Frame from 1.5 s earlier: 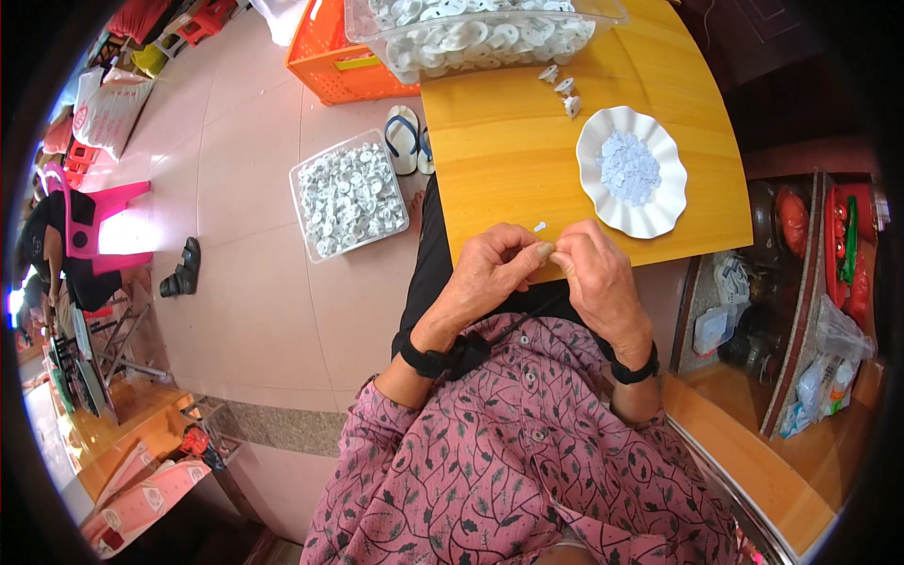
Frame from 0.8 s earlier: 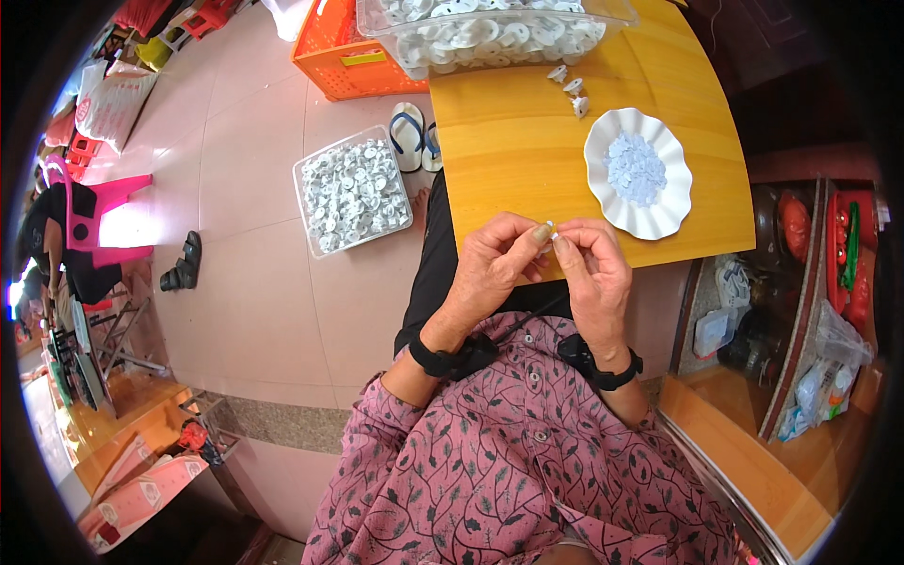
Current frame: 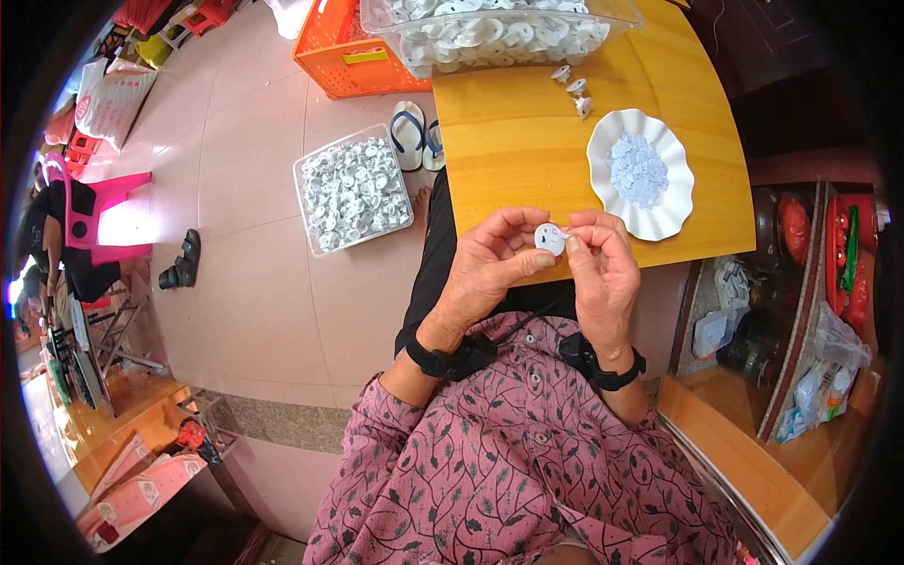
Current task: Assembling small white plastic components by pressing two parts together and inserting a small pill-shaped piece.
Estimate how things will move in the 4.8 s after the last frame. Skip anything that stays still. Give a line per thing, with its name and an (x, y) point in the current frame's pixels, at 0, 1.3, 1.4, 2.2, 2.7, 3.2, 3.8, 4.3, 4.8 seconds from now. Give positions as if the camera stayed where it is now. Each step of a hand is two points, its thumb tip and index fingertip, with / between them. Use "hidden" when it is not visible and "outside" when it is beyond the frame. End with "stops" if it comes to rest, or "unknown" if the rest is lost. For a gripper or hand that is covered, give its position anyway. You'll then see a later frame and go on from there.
white round plastic component: (583, 106) (583, 106) (583, 106) (583, 106) (583, 106) (583, 106) (583, 106) (583, 106) (585, 134)
left hand: (547, 255)/(545, 214) (544, 257)/(550, 220) (544, 257)/(550, 220) (526, 239)/(536, 210) (534, 248)/(541, 216) (531, 241)/(537, 215) outside (582, 113)/(590, 95) (563, 121)/(567, 113)
right hand: (572, 241)/(572, 239) (560, 248)/(568, 242) (560, 248)/(567, 242) (554, 244)/(560, 240) (552, 244)/(555, 240) (553, 242)/(561, 238) (575, 252)/(584, 250) stops

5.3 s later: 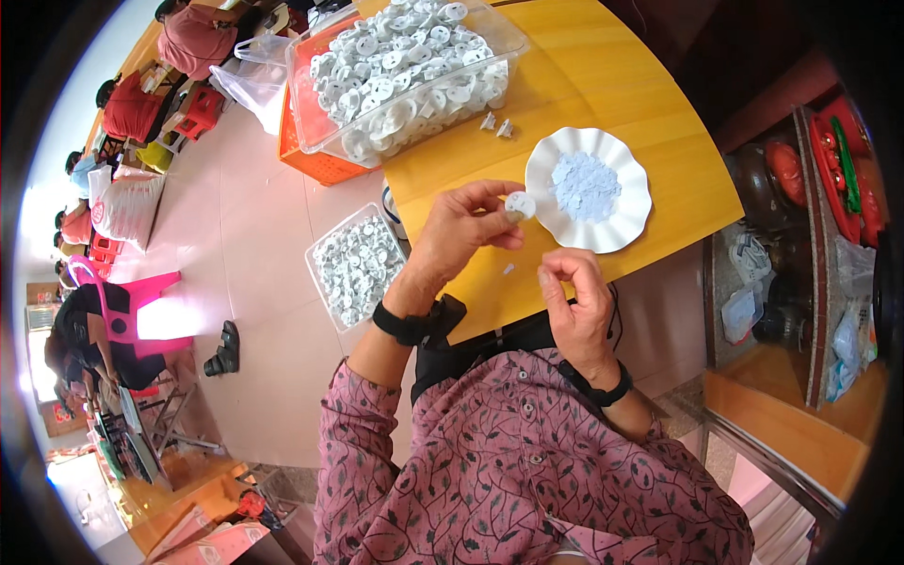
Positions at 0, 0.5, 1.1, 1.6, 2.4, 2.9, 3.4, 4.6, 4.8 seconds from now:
white round plastic component: (520, 206) (527, 271) (513, 280) (513, 280) (517, 283) (517, 282) (514, 280) stops
left hand: (515, 215)/(519, 190) (523, 267)/(530, 253) (508, 275)/(515, 265) (505, 275)/(515, 268) (512, 276)/(518, 270) (512, 274)/(518, 270) (508, 274)/(515, 269) (501, 272)/(510, 269) (501, 272)/(510, 269)
right hand: (546, 273)/(553, 264) (550, 274)/(551, 265) (576, 258)/(601, 227) (597, 253)/(601, 247) (598, 250)/(606, 249) (590, 249)/(599, 246) (577, 251)/(587, 250) (616, 268)/(619, 262) (613, 282)/(612, 273)

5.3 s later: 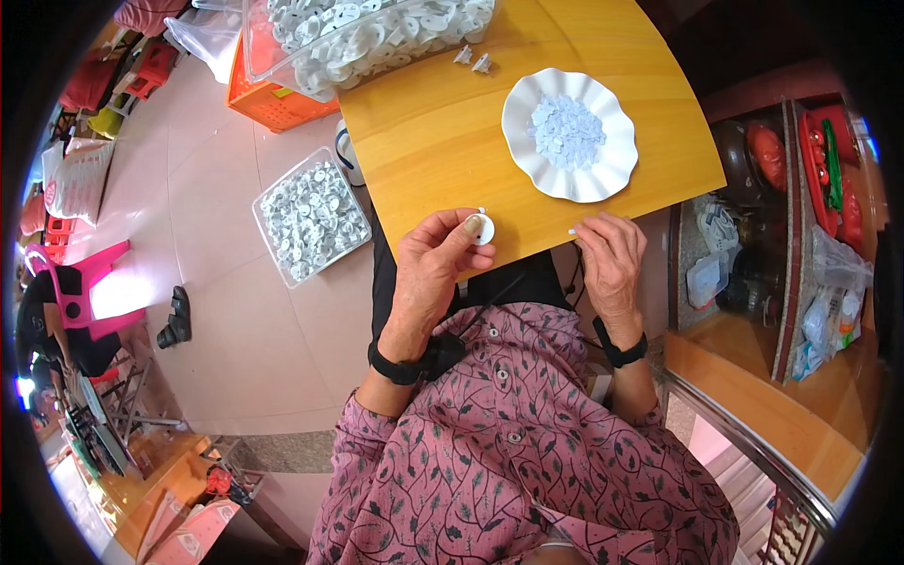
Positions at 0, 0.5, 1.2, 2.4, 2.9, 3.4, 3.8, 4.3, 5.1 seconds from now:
white round plastic component: (479, 229) (498, 238) hidden (486, 236) (488, 223) (487, 226) (486, 228) (478, 233) (472, 232)
left hand: (470, 221)/(479, 216) (496, 234)/(502, 218) (499, 240)/(500, 233) (472, 219)/(485, 215) (469, 226)/(483, 201) (474, 235)/(484, 205) (479, 242)/(482, 210) (484, 252)/(479, 217) (480, 249)/(477, 219)
right hand: (584, 240)/(582, 227) (564, 237)/(570, 235) (517, 239)/(523, 237) (497, 226)/(501, 225) (509, 224)/(513, 221) (505, 230)/(511, 224) (504, 233)/(507, 228) (498, 234)/(501, 227) (488, 231)/(493, 228)

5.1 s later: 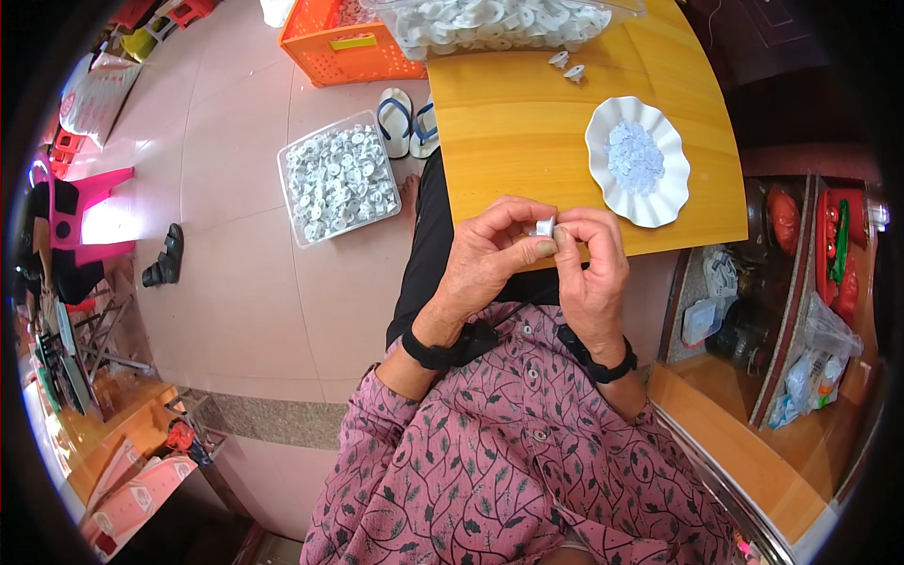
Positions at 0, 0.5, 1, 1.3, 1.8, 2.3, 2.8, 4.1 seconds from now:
white round plastic component: (545, 227) (544, 222) (538, 227) (553, 215) (565, 140) hidden hidden hidden
left hand: (550, 246)/(551, 216) (545, 236)/(548, 207) (541, 242)/(544, 216) (539, 216)/(549, 191) (566, 140)/(563, 127) (588, 48)/(577, 42) (559, 100)/(571, 83) (495, 252)/(488, 229)
right hand: (562, 230)/(568, 228) (566, 228)/(564, 228) (556, 230)/(561, 228) (574, 221)/(575, 219) (584, 227)/(583, 227) (582, 229)/(582, 229) (565, 239)/(571, 239) (552, 237)/(555, 209)

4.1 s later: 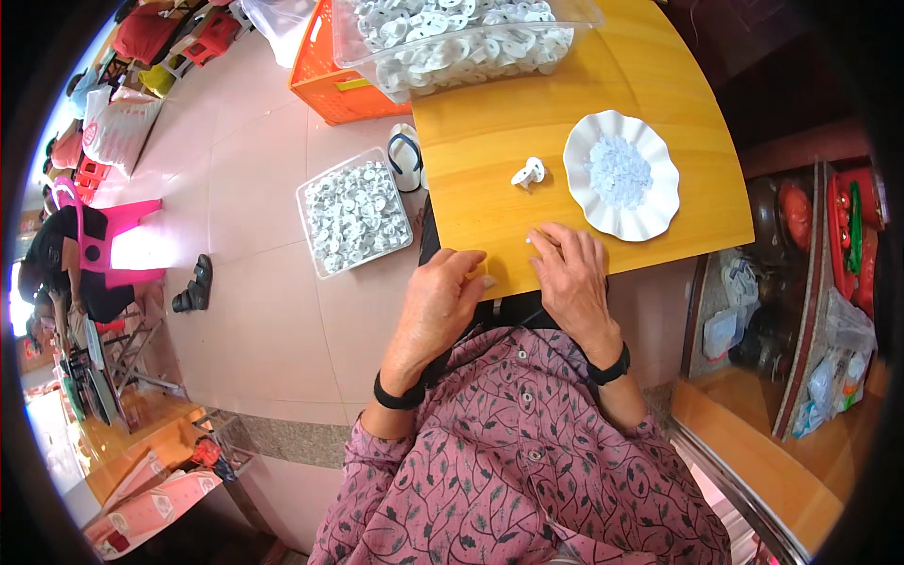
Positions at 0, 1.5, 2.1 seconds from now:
left hand: (484, 277)/(477, 256) (531, 297)/(525, 298) (518, 253)/(527, 268)
right hand: (541, 259)/(541, 232) (537, 301)/(549, 300) (535, 262)/(537, 256)

